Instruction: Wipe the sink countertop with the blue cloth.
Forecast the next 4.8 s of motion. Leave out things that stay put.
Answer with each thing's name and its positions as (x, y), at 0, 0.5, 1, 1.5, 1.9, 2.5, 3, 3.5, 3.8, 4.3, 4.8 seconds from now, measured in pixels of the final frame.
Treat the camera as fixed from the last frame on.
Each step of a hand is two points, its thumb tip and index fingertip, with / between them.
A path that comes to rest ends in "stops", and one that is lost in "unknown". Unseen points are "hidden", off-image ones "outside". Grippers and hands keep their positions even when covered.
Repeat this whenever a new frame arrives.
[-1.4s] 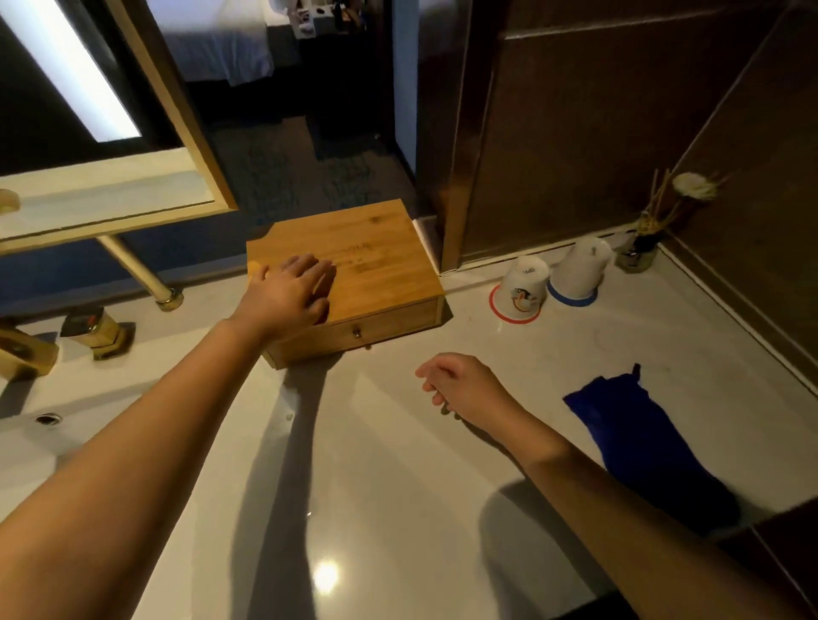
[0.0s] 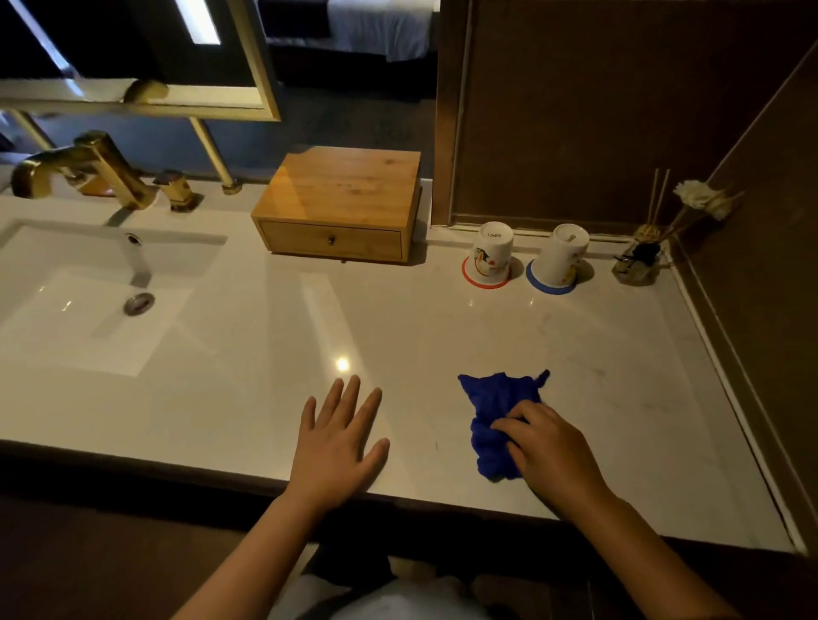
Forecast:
blue cloth: (502, 419) (427, 403) (264, 373) (220, 384) (251, 367) (155, 324) (116, 314) (225, 310) (214, 285) (183, 276) (138, 322)
left hand: (383, 434)/(373, 384) (288, 410)/(291, 374) (68, 374)/(75, 344) (62, 366)/(86, 345) (64, 370)/(89, 337) (81, 363)/(98, 333) stops
right hand: (507, 447)/(492, 432) (447, 403)/(428, 382) (306, 373)/(301, 348) (235, 388)/(270, 357) (260, 371)/(292, 330) (163, 329)/(188, 298) (133, 313)/(167, 287) (229, 314)/(262, 285) (215, 290)/(243, 260) (188, 277)/(204, 256) (136, 323)/(170, 302)

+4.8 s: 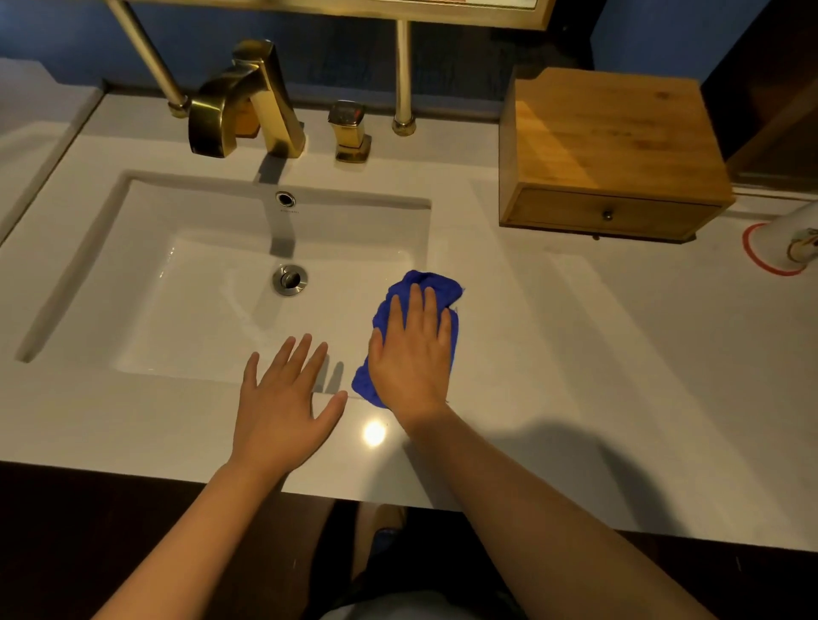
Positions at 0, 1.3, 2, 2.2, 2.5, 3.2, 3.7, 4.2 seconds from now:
blue cloth: (408, 335) (384, 352) (707, 476) outside outside outside outside outside
left hand: (342, 387)/(321, 341) (343, 388)/(316, 333) (522, 417)/(511, 367) (536, 428)/(516, 375) (543, 432)/(515, 372) (556, 430)/(525, 369) (559, 433)/(521, 372) (565, 435)/(530, 374)
right hand: (379, 329)/(403, 297) (394, 343)/(387, 324) (719, 480)/(743, 443) outside outside outside outside outside

